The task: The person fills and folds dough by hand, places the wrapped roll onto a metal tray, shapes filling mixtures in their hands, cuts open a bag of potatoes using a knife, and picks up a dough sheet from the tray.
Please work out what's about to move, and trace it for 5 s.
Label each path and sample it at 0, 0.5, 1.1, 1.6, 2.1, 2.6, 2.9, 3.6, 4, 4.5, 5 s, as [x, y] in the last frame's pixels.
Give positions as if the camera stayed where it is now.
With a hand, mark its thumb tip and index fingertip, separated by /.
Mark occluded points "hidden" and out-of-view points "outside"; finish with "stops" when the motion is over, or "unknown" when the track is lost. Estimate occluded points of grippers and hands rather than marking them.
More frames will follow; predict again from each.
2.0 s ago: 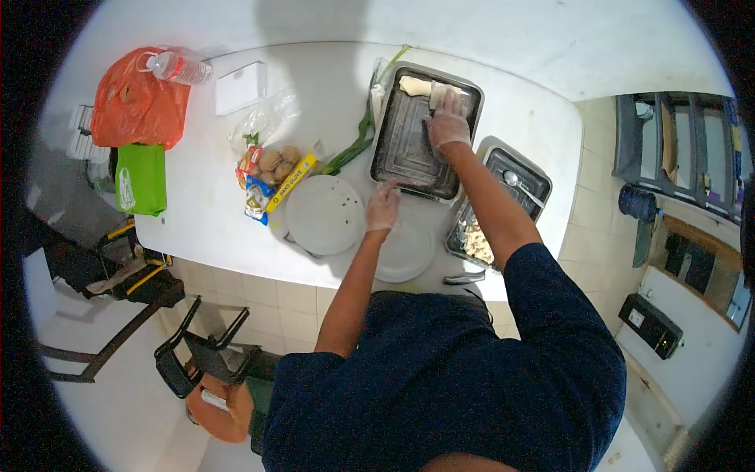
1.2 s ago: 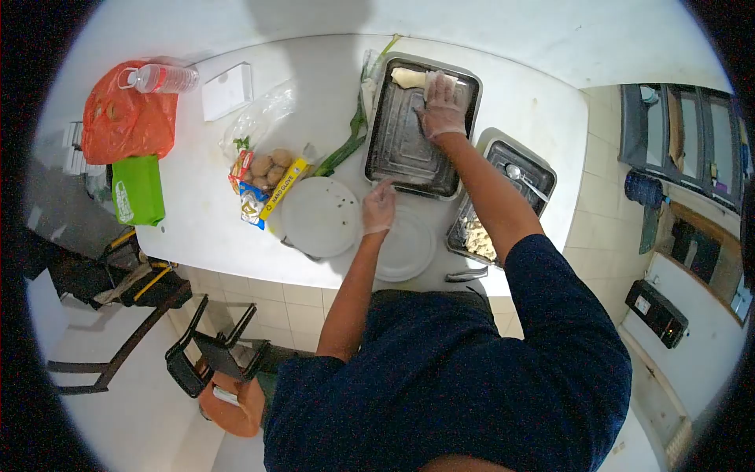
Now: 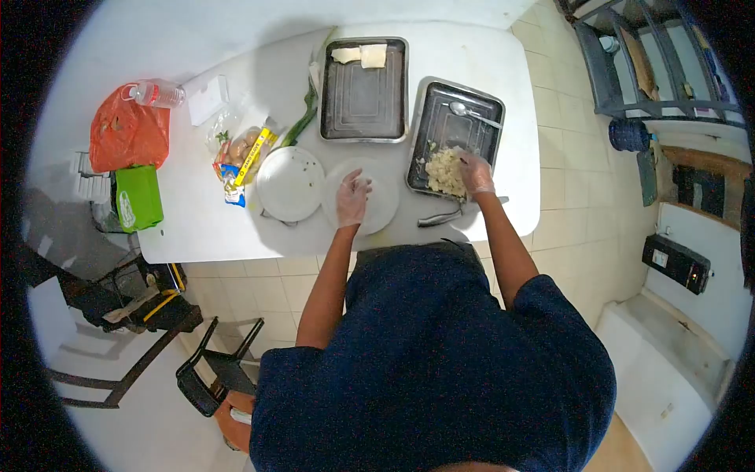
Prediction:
left hand: [365, 182]/[361, 169] [378, 204]/[374, 193] [381, 219]/[376, 208] [388, 210]/[382, 198] [389, 208]/[386, 197] [388, 201]/[386, 190] [406, 206]/[402, 189] [440, 192]/[430, 165] [442, 193]/[434, 168] [432, 184]/[423, 156] [436, 190]/[426, 162]
right hand: [460, 165]/[460, 157] [440, 160]/[442, 149] [448, 151]/[444, 147] [444, 171]/[445, 154] [439, 163]/[437, 154] [451, 184]/[447, 166] [448, 178]/[450, 164] [440, 186]/[456, 158] [450, 182]/[448, 166] [463, 168]/[468, 156] [442, 166]/[442, 159]

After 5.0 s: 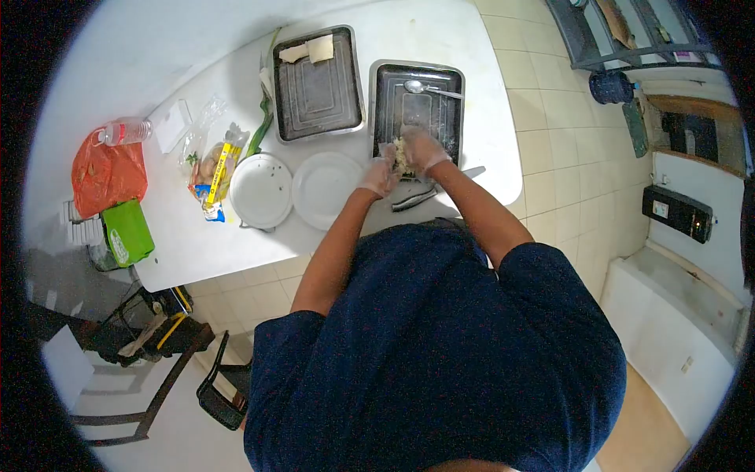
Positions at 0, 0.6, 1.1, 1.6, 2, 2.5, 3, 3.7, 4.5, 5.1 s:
heap of mashed potato filling: [402, 156] [401, 160] [404, 163] [409, 162] [412, 155] [422, 159] [422, 162] [434, 176] [440, 267] [440, 267]
small lump of potato filling: hidden hidden hidden hidden hidden hidden hidden hidden [419, 159] [402, 156]
left hand: [405, 172]/[390, 144] [402, 177]/[394, 148] [398, 173]/[393, 147] [404, 168]/[396, 140] [407, 157]/[402, 142] [388, 144]/[407, 151] [385, 153]/[397, 152] [388, 157]/[397, 155] [370, 136]/[398, 129] [383, 128]/[412, 118]
right hand: [407, 146]/[407, 139] [408, 153]/[405, 147] [416, 165]/[415, 148] [410, 166]/[416, 141] [415, 157]/[412, 144] [421, 161]/[419, 145] [422, 173]/[416, 163] [424, 173]/[426, 161] [424, 160]/[421, 148] [406, 179]/[394, 165]

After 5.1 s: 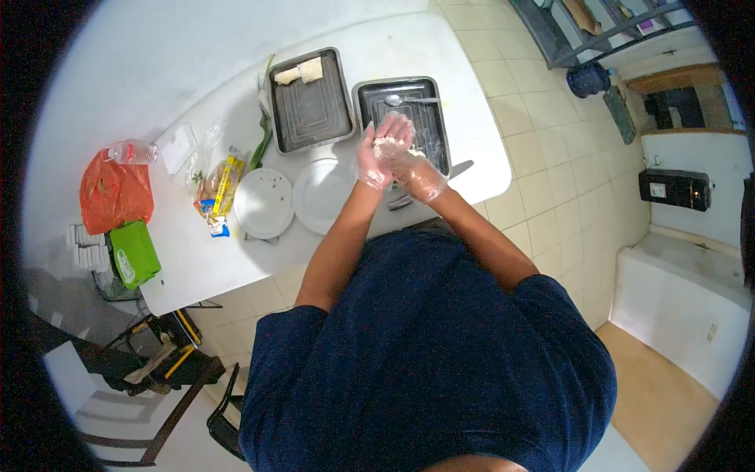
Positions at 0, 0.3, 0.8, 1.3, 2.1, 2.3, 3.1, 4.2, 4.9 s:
small lump of potato filling: [388, 147] [385, 151] [383, 151] [380, 151] [379, 148] [385, 143] [374, 137] [366, 136] hidden
left hand: [368, 125]/[394, 115] [365, 126]/[391, 116] [354, 124]/[394, 114] [360, 124]/[393, 116] [358, 121]/[371, 138] [361, 122]/[384, 126] [345, 117]/[376, 109] [337, 113]/[373, 93] [351, 110]/[386, 97]
right hand: [394, 167]/[382, 155] [391, 170]/[380, 157] [403, 149]/[403, 136] [390, 156]/[385, 150] [417, 134]/[417, 128] [420, 129]/[420, 124] [373, 177]/[373, 153] [380, 150]/[372, 130] [360, 162]/[362, 128]

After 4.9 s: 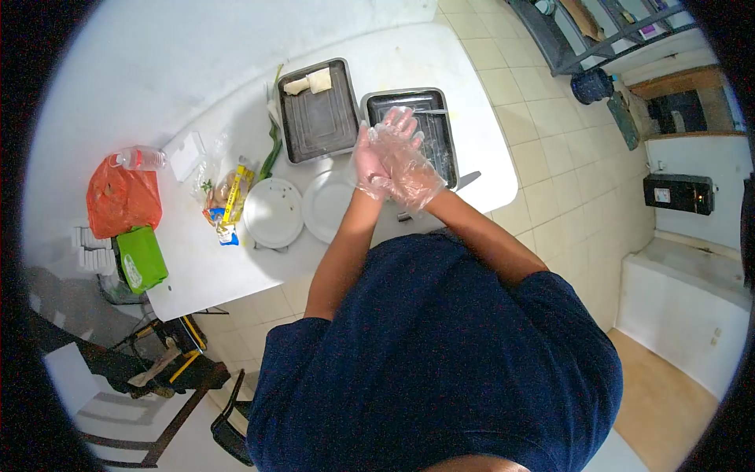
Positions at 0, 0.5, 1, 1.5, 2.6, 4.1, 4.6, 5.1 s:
small lump of potato filling: hidden hidden hidden [398, 151] [393, 154] [383, 161] stops
left hand: [363, 123]/[398, 109] [371, 125]/[403, 111] [364, 129]/[392, 110] [365, 127]/[400, 114] [346, 133]/[396, 108] [345, 128]/[391, 106] unknown
right hand: [373, 175]/[374, 140] [385, 165]/[384, 131] [395, 173]/[378, 149] [405, 153]/[394, 139] [399, 158]/[391, 141] [404, 178]/[380, 165] [402, 176]/[376, 163] [397, 173]/[371, 157]

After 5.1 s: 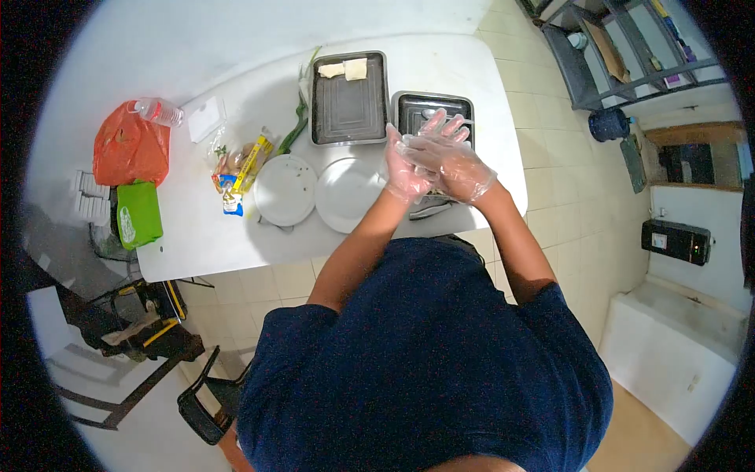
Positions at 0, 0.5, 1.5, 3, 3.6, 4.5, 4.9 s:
left hand: [386, 123]/[446, 113] [367, 123]/[423, 102] [376, 116]/[431, 102] [388, 120]/[436, 107] [390, 117]/[440, 108] [384, 115]/[435, 104] [379, 115]/[436, 109]
right hand: [428, 169]/[407, 148] [426, 169]/[419, 145] [425, 153]/[421, 132] [434, 163]/[425, 145] [441, 158]/[430, 141] [435, 170]/[420, 145] [432, 157]/[423, 138]

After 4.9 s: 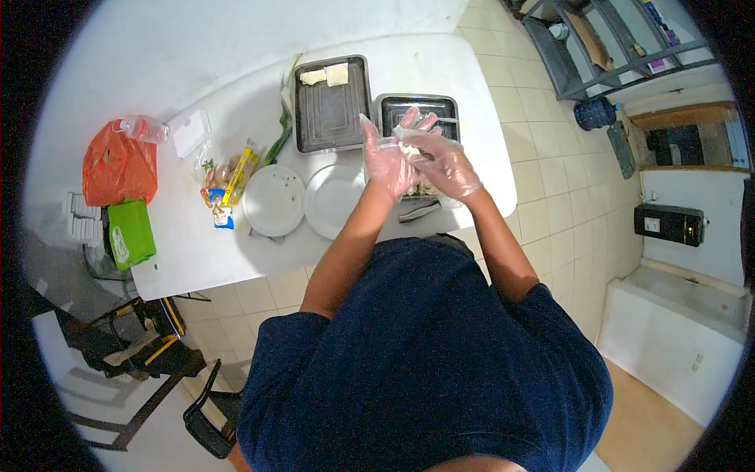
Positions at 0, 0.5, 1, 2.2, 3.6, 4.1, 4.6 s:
small lump of potato filling: [410, 152] [412, 161] [401, 155] [395, 154] [401, 159] [414, 154] [414, 157]

